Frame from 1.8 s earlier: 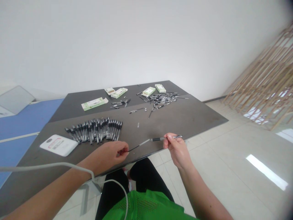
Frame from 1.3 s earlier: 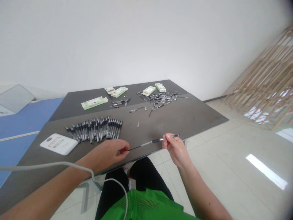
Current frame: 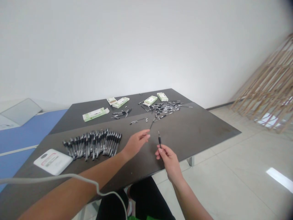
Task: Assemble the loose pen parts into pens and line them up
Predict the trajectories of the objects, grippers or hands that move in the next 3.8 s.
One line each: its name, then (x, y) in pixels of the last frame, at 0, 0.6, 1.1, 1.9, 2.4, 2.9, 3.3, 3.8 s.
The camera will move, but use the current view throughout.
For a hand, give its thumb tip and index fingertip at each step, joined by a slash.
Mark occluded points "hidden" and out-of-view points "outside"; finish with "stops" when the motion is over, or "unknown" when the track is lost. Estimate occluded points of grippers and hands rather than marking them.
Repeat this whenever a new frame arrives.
clear pen barrel with black grip: (160, 145) (165, 141) (164, 143) (155, 156) (150, 166) (150, 158) (149, 153) (156, 144)
small silver pen tip: (147, 119) (147, 119) (147, 119) (145, 150) (144, 149) (143, 145) (144, 142) (155, 134)
left hand: (148, 135)/(149, 130) (147, 122)/(147, 124) (147, 124)/(147, 125) (145, 149)/(145, 149) (145, 149)/(147, 150) (145, 148)/(147, 148) (146, 143)/(148, 144) (135, 123)/(134, 124)
right hand: (159, 148)/(156, 147) (163, 145)/(161, 142) (162, 146)/(161, 143) (157, 159)/(153, 155) (150, 164)/(145, 171) (149, 160)/(150, 157) (147, 154)/(146, 154) (155, 144)/(152, 146)

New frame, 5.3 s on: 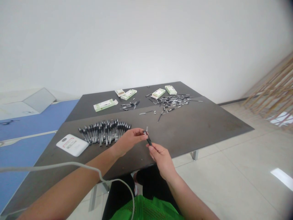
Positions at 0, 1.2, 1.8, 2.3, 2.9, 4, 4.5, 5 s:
clear pen barrel with black grip: (152, 146) (135, 135) (129, 135) stops
clear pen barrel with black grip: hidden hidden hidden hidden hidden (133, 106) (131, 106) (138, 116)
thin black ink refill: (146, 112) (146, 112) (146, 112) (144, 110) (126, 142) (122, 131) (120, 130) (116, 127)
clear pen cap with black clip: (146, 133) (133, 128) (131, 126) stops
left hand: (149, 137)/(148, 137) (113, 130)/(117, 127) (116, 129)/(120, 127) (117, 129)/(120, 127) (126, 133)/(130, 138) (116, 129)/(120, 129) (115, 129)/(118, 129) (110, 127)/(112, 127)
right hand: (150, 147)/(145, 146) (133, 139)/(134, 134) (153, 112)/(154, 113) (146, 111)/(146, 110) (128, 136)/(130, 136) (132, 108)/(132, 106) (129, 107)/(130, 105) (134, 117)/(135, 117)

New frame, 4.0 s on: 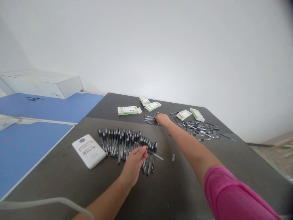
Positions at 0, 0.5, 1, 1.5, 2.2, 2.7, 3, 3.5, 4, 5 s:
clear pen barrel with black grip: (157, 119) (155, 119) (177, 142) (177, 158) (177, 159) (176, 161) (174, 162) (174, 165) (168, 181) (200, 169)
thin black ink refill: (151, 152) (149, 150) (146, 146) (149, 148) (150, 149) (150, 149) (151, 150) (150, 151) hidden hidden
left hand: (146, 148)/(147, 148) (145, 147)/(146, 147) (139, 143)/(140, 142) (141, 144)/(142, 144) (141, 144)/(142, 144) (142, 145)/(143, 144) (143, 145)/(143, 145) (143, 146)/(144, 146) (162, 162)/(164, 159) (168, 133)/(168, 132)
right hand: (155, 122)/(155, 119) (153, 119)/(154, 117) (173, 141)/(172, 141) (168, 154)/(168, 152) (168, 156)/(169, 153) (169, 159)/(169, 156) (169, 159)/(169, 157) (167, 162)/(168, 159) (162, 173)/(163, 166) (201, 169)/(193, 165)

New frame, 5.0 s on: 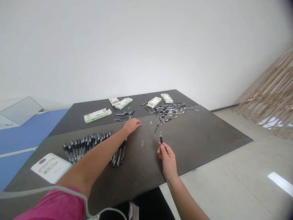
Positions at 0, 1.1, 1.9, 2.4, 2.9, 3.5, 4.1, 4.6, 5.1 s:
clear pen barrel with black grip: (163, 146) (151, 163) (146, 175) (145, 161) (158, 155) (153, 153) (138, 172) (135, 166) (125, 150)
small silver pen tip: (140, 124) (140, 155) (139, 154) (141, 147) (156, 145) (150, 143) (130, 159) hidden hidden
clear pen cap with black clip: hidden (115, 123) (115, 123) (115, 123) (120, 119) (124, 123) (122, 166) (126, 157) (125, 142)
left hand: (140, 125)/(141, 124) (138, 156)/(138, 155) (140, 156)/(143, 157) (138, 145)/(141, 144) (120, 121)/(122, 122) (123, 122)/(126, 123) (125, 160)/(127, 154) (116, 157)/(120, 147) (102, 158)/(107, 152)
right hand: (162, 146)/(158, 145) (151, 164)/(146, 159) (143, 169)/(139, 171) (146, 158)/(141, 159) (156, 156)/(155, 153) (152, 155)/(150, 152) (139, 173)/(135, 167) (135, 167)/(132, 163) (124, 156)/(126, 151)

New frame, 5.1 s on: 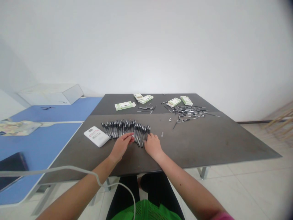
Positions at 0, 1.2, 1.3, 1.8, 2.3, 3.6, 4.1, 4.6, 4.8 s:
clear pen barrel with black grip: hidden hidden hidden hidden (141, 106) (142, 107) (142, 98) (152, 123) (156, 132)
thin black ink refill: (176, 123) (176, 123) (176, 123) (176, 123) (175, 127) (136, 129) (135, 128) (133, 126) (135, 127)
black and clear gel pen: (184, 120) (187, 118) (187, 118) (189, 121) (192, 121) stops
left hand: (132, 136)/(134, 133) (135, 129)/(137, 127) (135, 128)/(137, 127) (135, 129)/(137, 127) (135, 129)/(137, 127) (137, 127)/(139, 129) (137, 127)/(140, 128) (131, 124)/(133, 124) (132, 124)/(134, 124)
right hand: (146, 141)/(146, 137) (183, 121)/(181, 121) (190, 120)/(187, 121) (191, 121)/(189, 122) (172, 127)/(176, 127) (141, 104)/(142, 102) (141, 98)/(141, 99) (165, 124)/(166, 124) (168, 135)/(170, 134)

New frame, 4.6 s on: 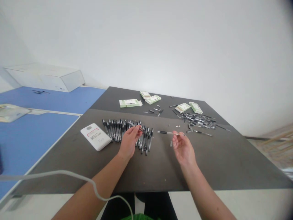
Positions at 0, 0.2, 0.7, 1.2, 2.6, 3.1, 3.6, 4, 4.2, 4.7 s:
clear pen barrel with black grip: (171, 133) (175, 145) (183, 151) (181, 150) (194, 165) (204, 159) (211, 156) (209, 155) (209, 155) (199, 164)
thin black ink refill: (144, 131) (145, 133) (149, 163) (149, 165) (165, 159) (181, 146) hidden hidden hidden hidden
small silver pen tip: (168, 125) (168, 125) (168, 125) (168, 125) (168, 125) (168, 125) (168, 125) (169, 122) (177, 126) (181, 144)
left hand: (140, 128)/(141, 127) (141, 129)/(142, 128) (157, 159)/(158, 165) (159, 161)/(161, 168) (171, 157)/(175, 165) (191, 154)/(191, 152) (182, 127)/(178, 125) (173, 122)/(171, 122) (178, 126)/(176, 127) (178, 141)/(178, 141)
right hand: (180, 134)/(180, 133) (182, 147)/(183, 147) (190, 146)/(190, 147) (188, 146)/(187, 147) (191, 162)/(192, 161) (191, 162)/(192, 159) (195, 154)/(189, 153) (194, 154)/(189, 152) (195, 155)/(189, 152) (184, 163)/(179, 159)

